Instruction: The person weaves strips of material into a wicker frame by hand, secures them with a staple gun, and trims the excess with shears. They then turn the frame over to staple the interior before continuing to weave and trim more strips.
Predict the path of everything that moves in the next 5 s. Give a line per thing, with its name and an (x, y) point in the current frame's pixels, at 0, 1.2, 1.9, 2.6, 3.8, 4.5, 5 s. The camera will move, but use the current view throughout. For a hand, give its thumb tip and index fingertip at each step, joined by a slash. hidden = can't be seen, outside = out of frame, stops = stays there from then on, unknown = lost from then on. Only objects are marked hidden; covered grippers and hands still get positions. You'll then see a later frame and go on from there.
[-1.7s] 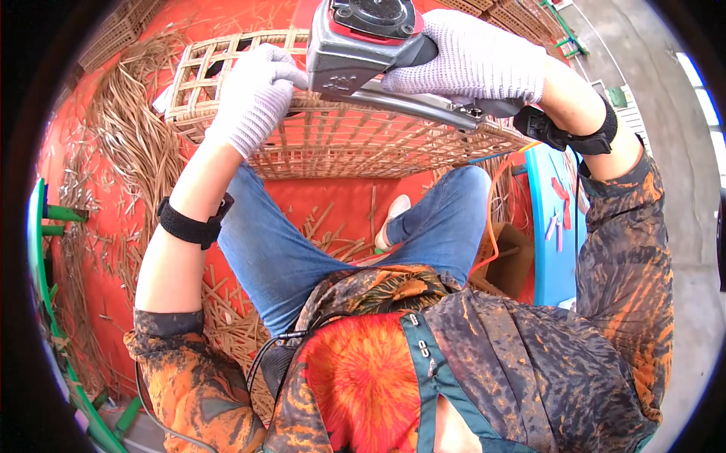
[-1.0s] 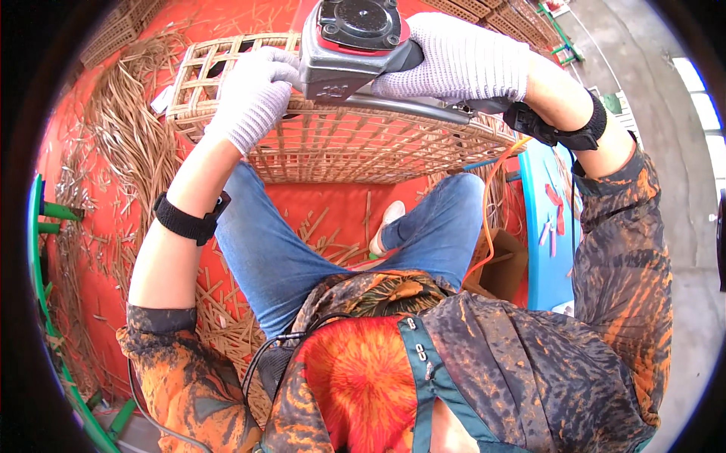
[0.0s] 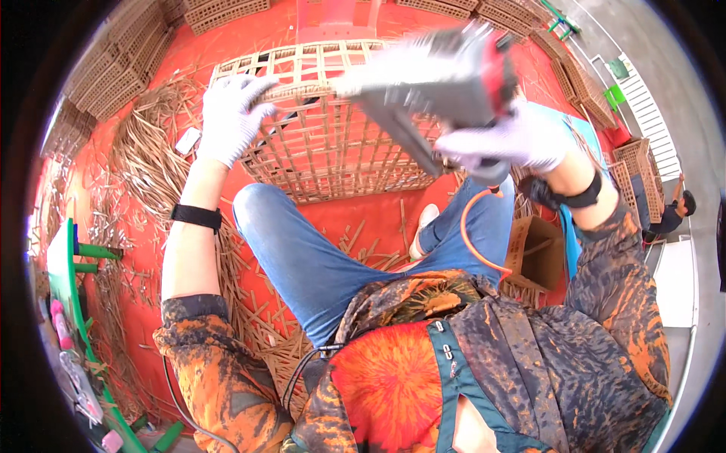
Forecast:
grey and red pneumatic staple gun: (442, 91) (476, 147) (503, 163) (491, 185) (485, 190) (511, 161) (495, 130)
woven wicker frame: (335, 125) (371, 105) (376, 99) (379, 98) (393, 107) (385, 94) (388, 90)
left hand: (267, 105)/(273, 79) (330, 79)/(329, 62) (339, 75)/(353, 48) (396, 63)/(389, 49) (451, 82)/(465, 62) (407, 67)/(418, 42) (403, 68)/(395, 45)
right hand: (448, 148)/(443, 133) (485, 175)/(490, 131) (502, 187)/(510, 154) (492, 201)/(499, 184) (488, 208)/(491, 196) (514, 177)/(525, 151) (505, 146)/(507, 112)

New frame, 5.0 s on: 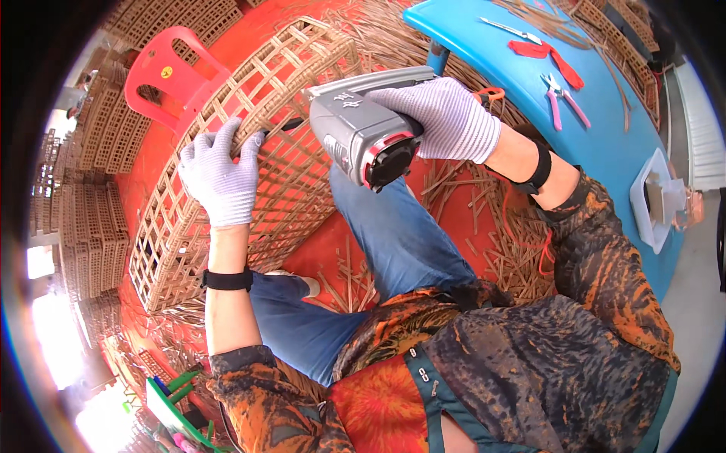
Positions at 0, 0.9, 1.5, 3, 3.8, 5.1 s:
grey and red pneumatic staple gun: (369, 127) (343, 143) (361, 129) (353, 139) (352, 138) (342, 140)
right hand: (394, 130)/(365, 99) (368, 147)/(334, 114) (393, 132)/(359, 102) (384, 142)/(345, 113) (380, 134)/(347, 114) (367, 137)/(331, 112)

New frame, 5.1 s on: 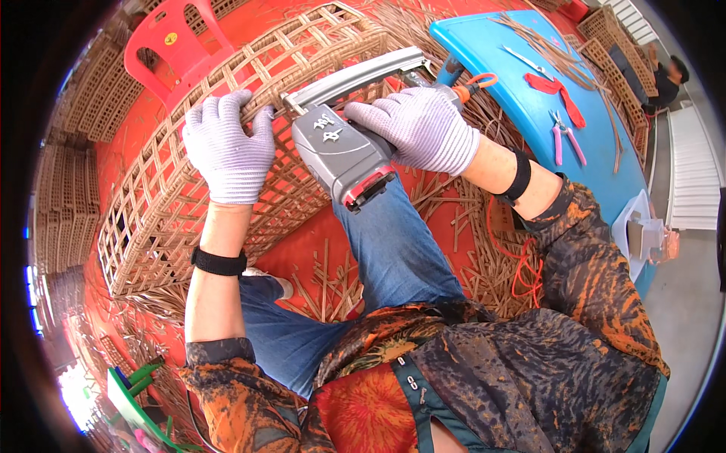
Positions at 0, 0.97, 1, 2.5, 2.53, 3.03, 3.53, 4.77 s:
grey and red pneumatic staple gun: (349, 138) (386, 116) (386, 117) (279, 199) (277, 200) (255, 209) (283, 204) (261, 203)
woven wicker frame: (270, 153) (266, 151) (266, 154) (233, 163) (233, 162) (234, 154) (242, 158) (240, 149)
left hand: (266, 105)/(248, 95) (278, 102)/(248, 92) (278, 102)/(249, 91) (199, 185)/(181, 168) (198, 185)/(179, 169) (194, 190)/(176, 176) (210, 171)/(194, 153) (197, 170)/(187, 151)
right hand: (374, 140)/(345, 108) (407, 134)/(393, 88) (408, 135)/(394, 90) (315, 197)/(272, 169) (315, 197)/(272, 169) (284, 206)/(249, 182) (311, 205)/(281, 179) (289, 199)/(260, 176)

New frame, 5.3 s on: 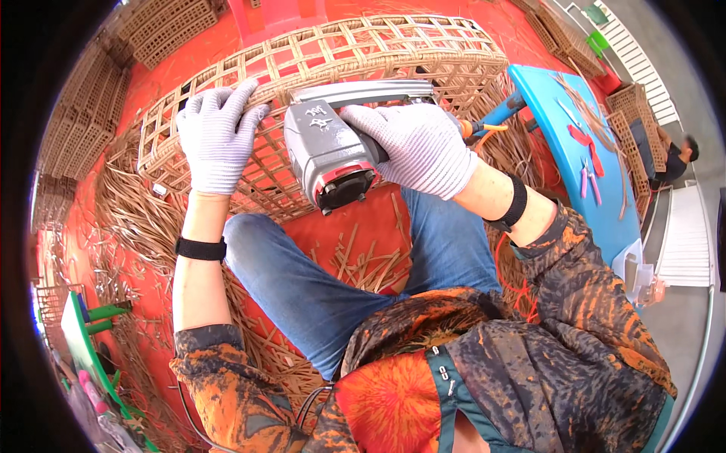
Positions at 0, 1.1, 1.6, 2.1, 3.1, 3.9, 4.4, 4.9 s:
grey and red pneumatic staple gun: (338, 145) (322, 147) (336, 152) (335, 150) (340, 147) (485, 130) (530, 147) (517, 166)
woven wicker frame: (315, 100) (316, 98) (315, 99) (315, 99) (316, 99) (329, 108) (327, 110) (317, 111)
left hand: (260, 108)/(252, 82) (259, 106)/(256, 82) (272, 105)/(264, 84) (275, 105)/(267, 84) (275, 101)/(266, 80) (264, 107)/(246, 90) (257, 128)/(246, 127) (255, 108)/(255, 117)
right hand: (369, 155)/(349, 119) (353, 154)/(337, 118) (372, 156)/(358, 121) (369, 156)/(356, 120) (381, 153)/(362, 121) (462, 158)/(472, 110) (503, 160)/(514, 130) (510, 175)/(504, 160)

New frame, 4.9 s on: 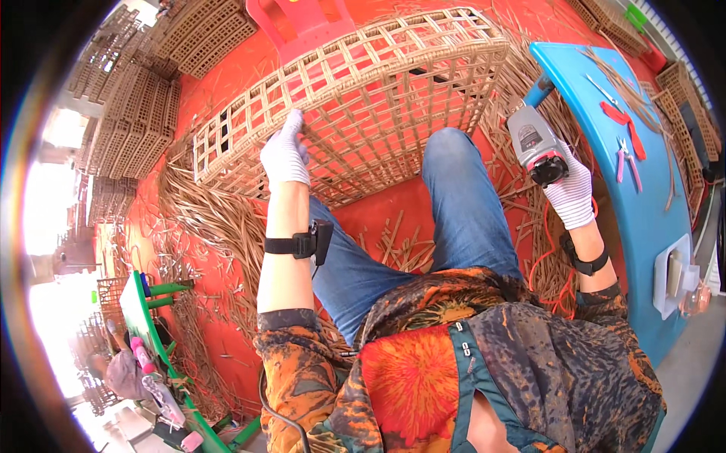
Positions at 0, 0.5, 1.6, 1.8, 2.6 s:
grey and red pneumatic staple gun: (537, 145) (552, 131) (635, 222) (648, 221) (648, 221)
woven wicker frame: (354, 108) (364, 104) (389, 108) (371, 106) (345, 136)
left hand: (298, 110)/(301, 117) (294, 98)/(287, 120) (273, 95)/(264, 98) (258, 113)/(244, 99) (167, 203)/(176, 210)
right hand: (548, 158)/(541, 143) (543, 149)/(554, 124) (638, 187)/(649, 194) (595, 117)/(598, 111) outside/(443, 2)

